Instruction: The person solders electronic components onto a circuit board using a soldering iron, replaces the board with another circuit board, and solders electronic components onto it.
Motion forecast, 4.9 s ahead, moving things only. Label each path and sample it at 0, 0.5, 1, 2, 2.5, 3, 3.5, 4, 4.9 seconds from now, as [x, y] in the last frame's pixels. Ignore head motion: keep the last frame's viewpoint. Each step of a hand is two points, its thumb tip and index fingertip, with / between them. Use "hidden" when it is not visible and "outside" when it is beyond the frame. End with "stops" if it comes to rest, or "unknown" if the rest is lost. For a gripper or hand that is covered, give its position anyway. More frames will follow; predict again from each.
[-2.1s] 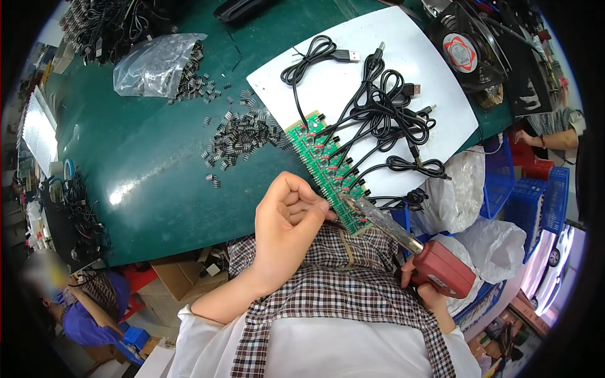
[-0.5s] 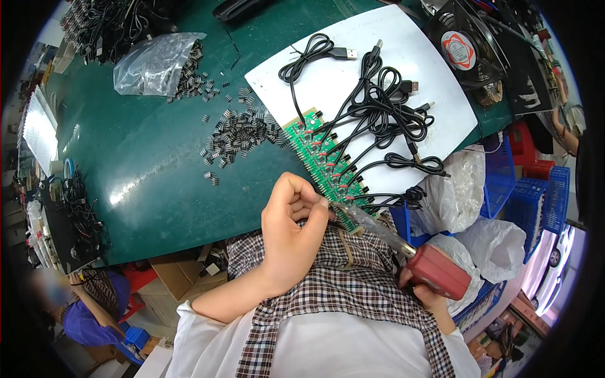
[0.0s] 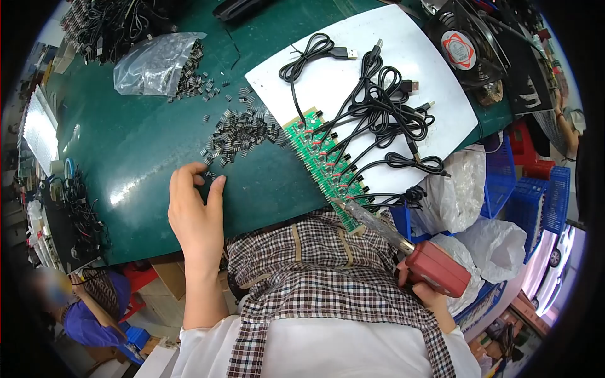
red soldering gun: [431, 266] [442, 265] [445, 266] [445, 266] [439, 265] [436, 265] [435, 268] [435, 268] [438, 274]
small black pinned component: [207, 174] [201, 180] [327, 218] [334, 215] [333, 213] [334, 213] [333, 213] [337, 214] hidden
left hand: [213, 181]/[199, 170] [197, 180]/[198, 172] [316, 220]/[324, 206] [329, 217]/[326, 202] [328, 213]/[320, 199] [327, 213]/[319, 200] [326, 213]/[318, 200] [288, 202]/[276, 177] [201, 178]/[195, 176]
right hand: [404, 293]/[414, 247] [426, 292]/[415, 252] [421, 295]/[418, 254] [423, 295]/[416, 259] [420, 292]/[414, 258] [412, 293]/[418, 250] [416, 294]/[418, 254] [414, 294]/[418, 251] [411, 299]/[420, 260]

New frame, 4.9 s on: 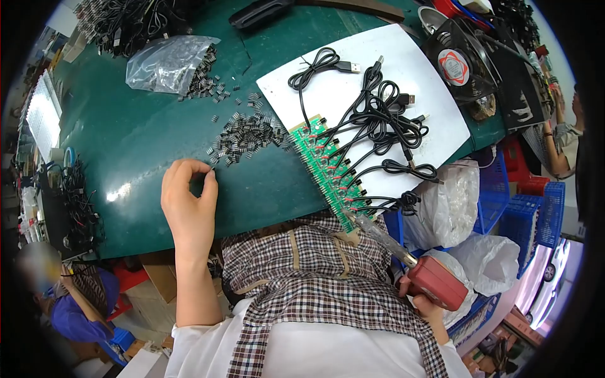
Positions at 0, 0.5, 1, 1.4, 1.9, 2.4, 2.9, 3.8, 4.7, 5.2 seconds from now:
small black pinned component: [211, 170] [231, 174] [225, 170] [303, 212] [335, 226] [336, 223] [335, 222] hidden [339, 220] hidden
left hand: [207, 175]/[202, 172] [223, 177]/[221, 175] [226, 178]/[226, 165] [297, 218]/[300, 206] [328, 229]/[332, 216] [334, 223]/[325, 208] [333, 223]/[326, 209] unknown
right hand: [407, 302]/[415, 265] [418, 302]/[416, 262] [419, 300]/[418, 260] [420, 302]/[417, 262] [427, 301]/[416, 269] [425, 299]/[414, 265] [417, 299]/[414, 255] [410, 300]/[415, 262] [413, 299]/[412, 271] [420, 302]/[416, 268]

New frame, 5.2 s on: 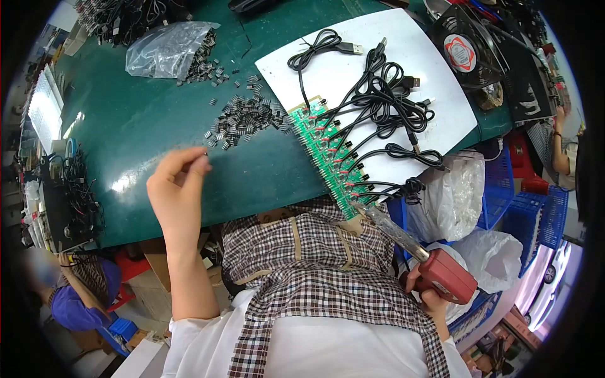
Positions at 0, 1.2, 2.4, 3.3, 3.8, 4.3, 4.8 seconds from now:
red soldering gun: [443, 272] [438, 274] [438, 275] [439, 278] [460, 276] [491, 277] [512, 255]
narrow green circuit board with cables: [330, 159] [330, 159] [330, 159] [330, 159] [329, 166] [378, 167] [143, 304]
small black pinned component: [206, 156] [345, 218] [345, 217] [347, 217] hidden hidden hidden
left hand: [203, 162]/[202, 152] [339, 218]/[329, 202] [338, 217]/[331, 201] [335, 214]/[330, 197] [330, 192]/[305, 167] [340, 221]/[336, 158] [143, 322]/[132, 300]
right hand: [422, 297]/[419, 261] [415, 300]/[421, 255] [412, 299]/[420, 264] [416, 300]/[424, 261] [439, 302]/[438, 259] [470, 297]/[478, 254] [495, 266]/[505, 230]

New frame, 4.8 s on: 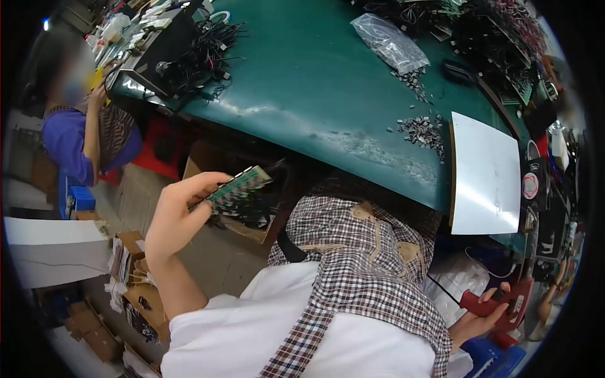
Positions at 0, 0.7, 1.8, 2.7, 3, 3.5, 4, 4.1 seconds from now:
red soldering gun: [515, 301] [543, 289] [524, 295] [527, 301] [515, 329] [496, 358] [506, 343] [507, 343]
wide green circuit board with cables: hidden outside outside outside outside [528, 177] [468, 171] [467, 173]
left hand: [207, 206]/[222, 176] [388, 162]/[416, 131] outside unknown
right hand: [506, 302]/[514, 287] [538, 284]/[545, 281] [519, 296]/[518, 297] [527, 304]/[530, 300] [515, 322]/[517, 322] [496, 352]/[497, 351] [506, 337]/[506, 337] [506, 337]/[507, 338]

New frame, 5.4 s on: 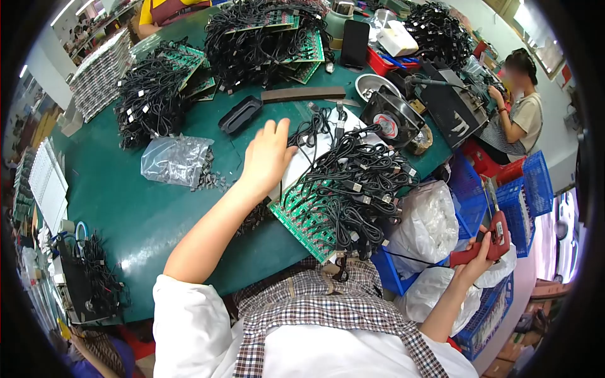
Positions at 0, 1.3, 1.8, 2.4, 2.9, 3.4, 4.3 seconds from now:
red soldering gun: [498, 232] [475, 224] [465, 221] [384, 250] [369, 252] [369, 252] [375, 258]
small black pinned component: hidden [220, 242] [222, 241] [273, 229] [273, 218] stops
left hand: [291, 151]/[288, 125] [362, 252]/[365, 211] [223, 247]/[216, 239] [270, 229]/[268, 221] [269, 219]/[259, 204] stops
right hand: [490, 233]/[494, 226] [465, 230]/[466, 217] [453, 234]/[454, 211] [366, 278]/[362, 249] [348, 279]/[351, 244] [348, 280]/[351, 247] [352, 284]/[353, 255]

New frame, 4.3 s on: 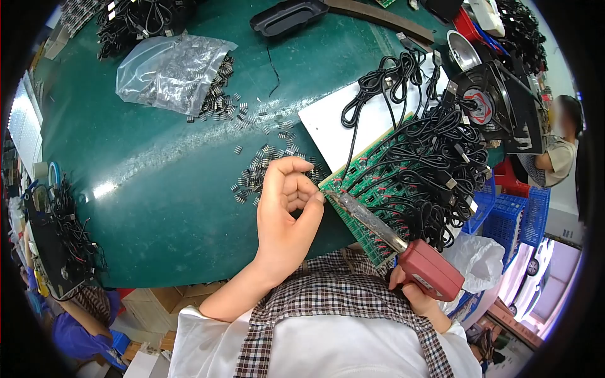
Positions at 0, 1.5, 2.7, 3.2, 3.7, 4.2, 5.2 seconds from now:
small black pinned component: hidden [260, 196] [328, 211] [331, 206] stops
left hand: [316, 195]/[306, 167] [255, 202]/[251, 196] [320, 210]/[315, 190] [324, 205]/[316, 185] stops
right hand: [390, 289]/[399, 252] [395, 291]/[403, 248] [407, 294]/[410, 248] [399, 294]/[406, 247] [399, 294]/[405, 246] [391, 290]/[402, 250] [393, 293]/[402, 255]

